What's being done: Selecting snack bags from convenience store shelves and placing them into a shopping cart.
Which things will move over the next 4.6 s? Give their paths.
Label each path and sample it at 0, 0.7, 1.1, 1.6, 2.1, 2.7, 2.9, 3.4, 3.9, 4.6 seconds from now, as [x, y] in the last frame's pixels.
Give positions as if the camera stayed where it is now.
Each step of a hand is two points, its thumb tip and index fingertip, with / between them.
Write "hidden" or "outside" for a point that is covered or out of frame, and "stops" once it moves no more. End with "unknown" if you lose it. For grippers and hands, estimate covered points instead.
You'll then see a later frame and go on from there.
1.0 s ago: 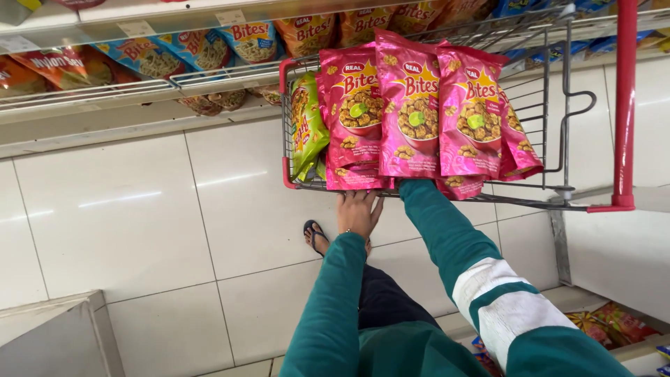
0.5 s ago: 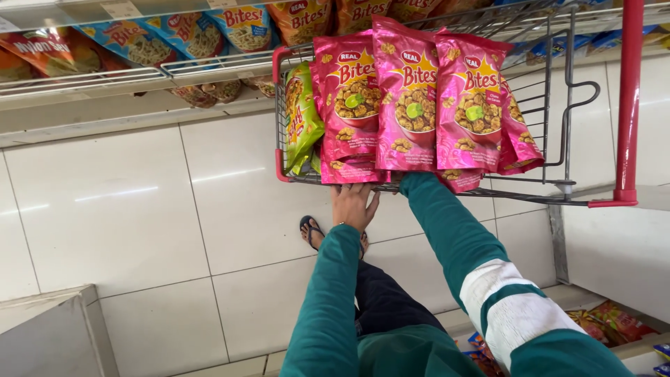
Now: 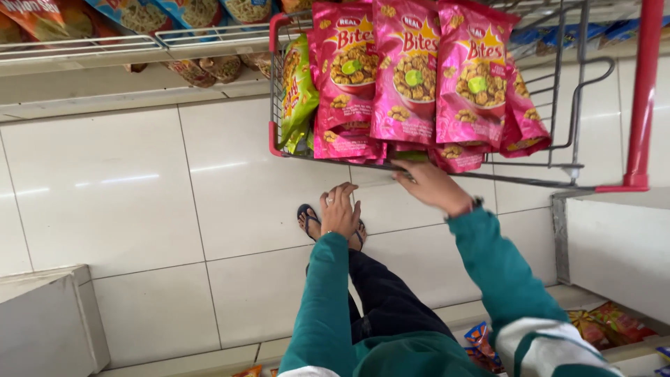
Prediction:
left hand: [359, 203]/[355, 185] [357, 195]/[357, 170] [360, 184]/[357, 165] [361, 186]/[353, 167] [365, 192]/[354, 165] [364, 184]/[366, 175] [371, 178]/[372, 168] [380, 167]/[380, 171] stops
right hand: [394, 175]/[392, 160] [384, 175]/[382, 171] [378, 168]/[368, 173] [376, 175]/[385, 165] [376, 168]/[374, 167] [379, 176]/[380, 173] [380, 175]/[381, 172] [378, 172]/[381, 165] [377, 175]/[377, 169] [388, 168]/[385, 164]

